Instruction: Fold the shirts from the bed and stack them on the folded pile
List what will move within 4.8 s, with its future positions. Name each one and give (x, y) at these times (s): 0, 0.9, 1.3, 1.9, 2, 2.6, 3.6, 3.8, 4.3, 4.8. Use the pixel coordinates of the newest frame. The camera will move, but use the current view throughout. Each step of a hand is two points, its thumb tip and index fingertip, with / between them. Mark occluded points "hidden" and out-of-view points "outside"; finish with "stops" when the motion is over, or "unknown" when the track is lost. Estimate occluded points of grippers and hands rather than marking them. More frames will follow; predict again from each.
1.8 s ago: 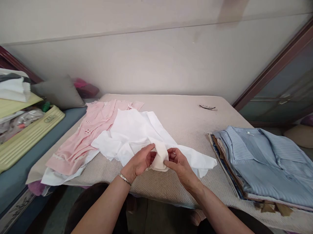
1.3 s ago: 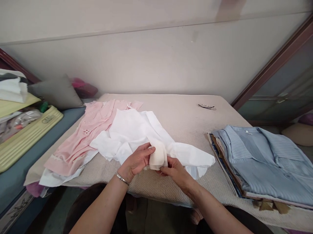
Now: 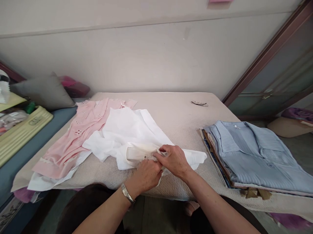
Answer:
white collared shirt: (134, 138) (139, 137) (138, 138) (138, 138) (137, 138) (130, 136) (125, 138) (126, 138) (135, 139) (139, 139)
left hand: (161, 171)/(160, 168) (131, 145)/(136, 135) (135, 140)/(138, 142) (124, 150)/(131, 140) (126, 149)/(132, 138) (127, 151)/(126, 148) (116, 146)/(123, 140) (120, 143)/(125, 142) (116, 139)/(117, 140) (112, 143)/(114, 143)
right hand: (156, 152)/(160, 154) (166, 143)/(168, 149) (166, 144)/(167, 149) (169, 141)/(168, 146) (169, 142)/(168, 144) (134, 152)/(139, 154) (139, 140)/(143, 142) (137, 143)/(141, 144) (170, 135)/(171, 135) (182, 149)/(179, 151)

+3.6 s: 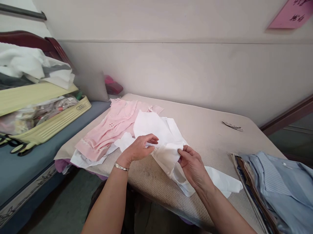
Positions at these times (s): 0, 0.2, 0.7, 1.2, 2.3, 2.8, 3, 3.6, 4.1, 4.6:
white collared shirt: (163, 142) (164, 142) (169, 145) (169, 146) (165, 145) (185, 144) hidden (213, 197) outside (188, 154)
left hand: (153, 147)/(159, 143) (157, 145)/(161, 146) (151, 140)/(152, 141) (144, 142)/(144, 143) (141, 146)/(140, 147) (123, 124)/(124, 127) unknown
right hand: (179, 148)/(181, 151) (177, 150)/(178, 152) (207, 151)/(207, 151) (215, 169)/(211, 170) (201, 175)/(201, 176) (285, 167)/(281, 176) unknown

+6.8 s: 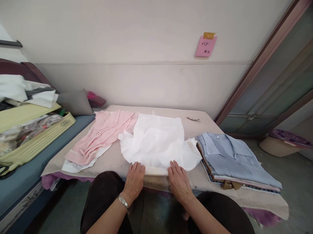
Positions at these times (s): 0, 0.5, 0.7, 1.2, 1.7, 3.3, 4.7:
left hand: (140, 175)/(145, 169) (127, 145)/(126, 146) (130, 146)/(131, 147) (128, 144)/(128, 140) (141, 163)/(150, 148) unknown
right hand: (174, 177)/(168, 170) (160, 153)/(163, 154) (146, 130)/(149, 131) (137, 126)/(139, 123) (152, 122)/(155, 122) (161, 145)/(163, 142) (163, 144)/(164, 143)

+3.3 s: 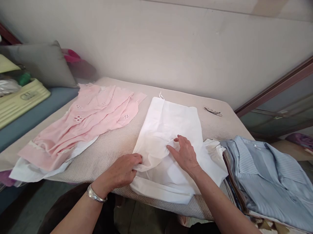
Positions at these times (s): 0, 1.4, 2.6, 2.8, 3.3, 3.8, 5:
white collared shirt: (170, 146) (168, 147) (169, 144) (169, 141) (170, 141) (172, 149) (163, 145)
right hand: (169, 146)/(173, 143) (173, 146)/(173, 143) (153, 161)/(154, 143) (152, 162)/(154, 144) (161, 165)/(163, 153) (224, 158)/(226, 158) (187, 111)/(190, 111)

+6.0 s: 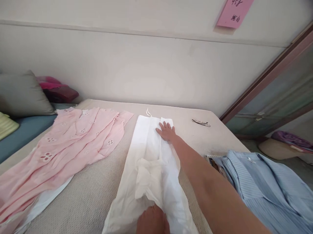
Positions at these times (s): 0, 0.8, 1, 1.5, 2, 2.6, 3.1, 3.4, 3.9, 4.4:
white collared shirt: (151, 175) (156, 181) (156, 180) (159, 181) (154, 174) (157, 179) (157, 182) (157, 181) (156, 176) (158, 179)
left hand: (161, 218)/(161, 217) (175, 204)/(172, 200) (152, 180)/(156, 178) (142, 174)/(137, 158) (163, 190)/(164, 170) (143, 173)/(137, 162) (150, 177)/(145, 169) (151, 168)/(145, 160) (138, 174)/(140, 169) (149, 203)/(156, 210)
right hand: (156, 128)/(160, 123) (206, 232)/(200, 227) outside/(200, 223) outside (175, 218)/(172, 188) (190, 229)/(202, 226) outside/(186, 227) (180, 231)/(188, 223) outside/(199, 227) outside

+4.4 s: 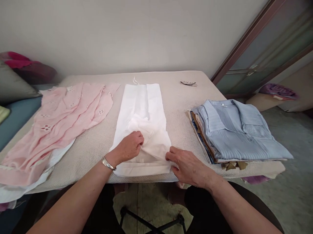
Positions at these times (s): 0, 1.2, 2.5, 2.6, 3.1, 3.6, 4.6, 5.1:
left hand: (137, 144)/(142, 147) (167, 177)/(172, 153) (120, 97)/(120, 101) (124, 94)/(122, 97) (121, 92)/(120, 94) (134, 90)/(130, 88) (152, 93)/(151, 87) (102, 162)/(122, 146)
right hand: (177, 166)/(171, 163) (147, 113)/(149, 105) (170, 128)/(171, 131) (170, 128)/(171, 131) (169, 129)/(171, 132) (168, 129)/(171, 131) (169, 129)/(171, 131) (173, 129)/(173, 129)

